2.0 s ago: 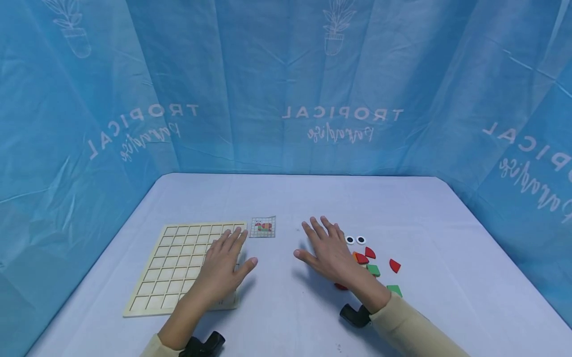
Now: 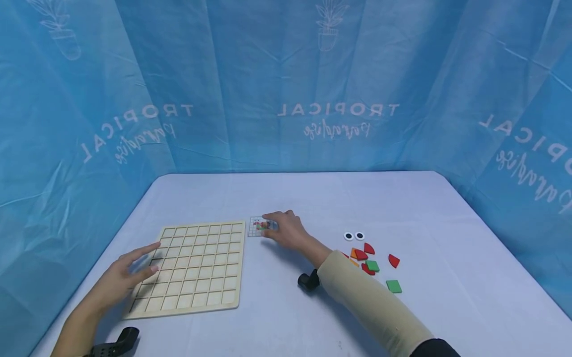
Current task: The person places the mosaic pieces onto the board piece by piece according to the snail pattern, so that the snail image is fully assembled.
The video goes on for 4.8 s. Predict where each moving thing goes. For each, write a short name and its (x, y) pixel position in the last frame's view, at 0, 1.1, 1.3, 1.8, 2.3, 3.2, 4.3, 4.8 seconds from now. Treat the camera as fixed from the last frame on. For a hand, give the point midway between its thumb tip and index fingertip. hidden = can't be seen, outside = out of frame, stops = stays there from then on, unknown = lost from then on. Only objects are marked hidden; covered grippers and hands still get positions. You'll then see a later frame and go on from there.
wooden grid board: (189, 267) (189, 267) (189, 268) (201, 268) (230, 267) (278, 263) (301, 259) (300, 259)
snail pattern card: (261, 226) (261, 226) (262, 227) (280, 229) (302, 231) (336, 225) (356, 222) (356, 222)
left hand: (155, 253) (146, 263) (146, 264) (157, 267) (185, 266) (231, 260) (253, 257) (253, 257)
right hand: (256, 224) (257, 226) (259, 227) (276, 230) (297, 232) (332, 227) (350, 224) (360, 222)

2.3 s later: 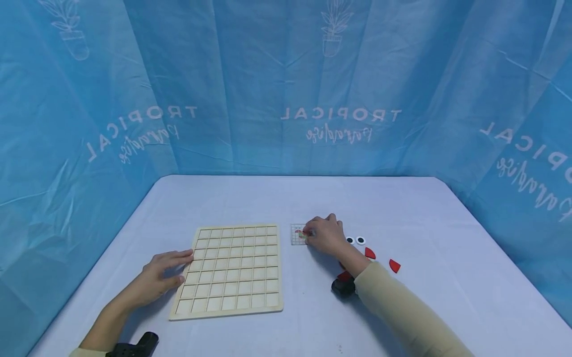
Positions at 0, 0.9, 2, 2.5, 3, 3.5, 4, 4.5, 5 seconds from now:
wooden grid board: (231, 269) (279, 265) (302, 262) stops
snail pattern card: (303, 234) (337, 229) (357, 226) stops
red quarter-circle tile: (370, 253) (370, 253) (370, 253) (370, 253) (370, 253) (370, 253) (369, 252) (367, 249) (338, 241)
left hand: (186, 267) (233, 262) (254, 259) stops
right hand: (298, 235) (333, 231) (351, 228) (361, 226) (366, 244) (362, 253) (361, 252) (359, 249) (331, 242)

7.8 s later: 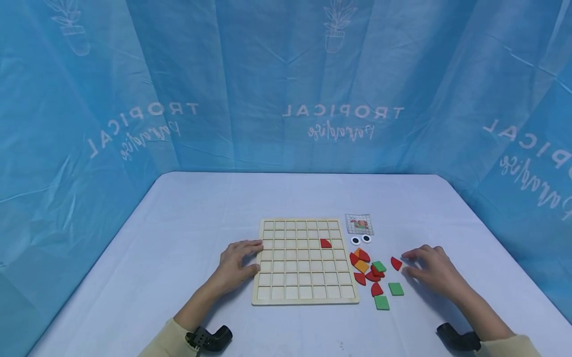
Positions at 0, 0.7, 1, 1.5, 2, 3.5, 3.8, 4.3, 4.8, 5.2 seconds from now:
red quarter-circle tile: (364, 257) (364, 257) (364, 257) (361, 255) (360, 255) (327, 252) stops
right hand: (394, 264) (368, 258) (363, 252) (354, 254) (349, 256) (317, 253) (320, 249) (353, 250) stops

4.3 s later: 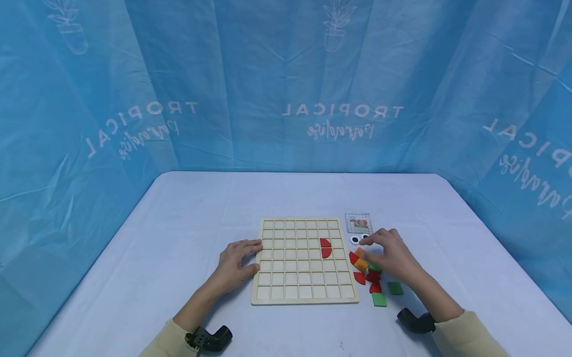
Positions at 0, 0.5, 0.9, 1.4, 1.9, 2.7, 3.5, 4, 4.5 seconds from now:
orange square tile: (360, 253) (360, 253) (360, 253) (361, 253) (360, 251) (323, 235) (314, 241) stops
right hand: (353, 249) (357, 250) (353, 251) (354, 252) (352, 249) (318, 235) (309, 241) (308, 243) (332, 240)

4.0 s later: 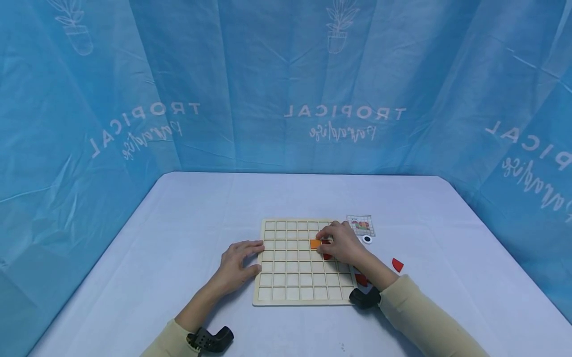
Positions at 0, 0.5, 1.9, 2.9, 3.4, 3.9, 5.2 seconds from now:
orange square tile: (362, 267) (362, 267) (367, 265) (340, 253) (319, 251) stops
right hand: (310, 244) (334, 241) (363, 267) (337, 254) (316, 252) (313, 254) (366, 248)

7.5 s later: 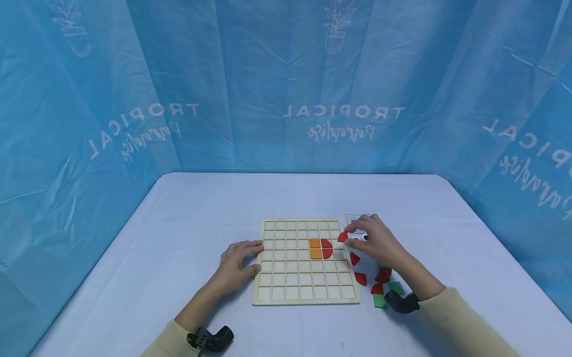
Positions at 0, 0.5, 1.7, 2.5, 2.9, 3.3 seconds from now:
red quarter-circle tile: (343, 237) (306, 235) (304, 244) stops
right hand: (338, 238) (302, 235) (300, 242) (346, 256) (352, 271) (353, 278)

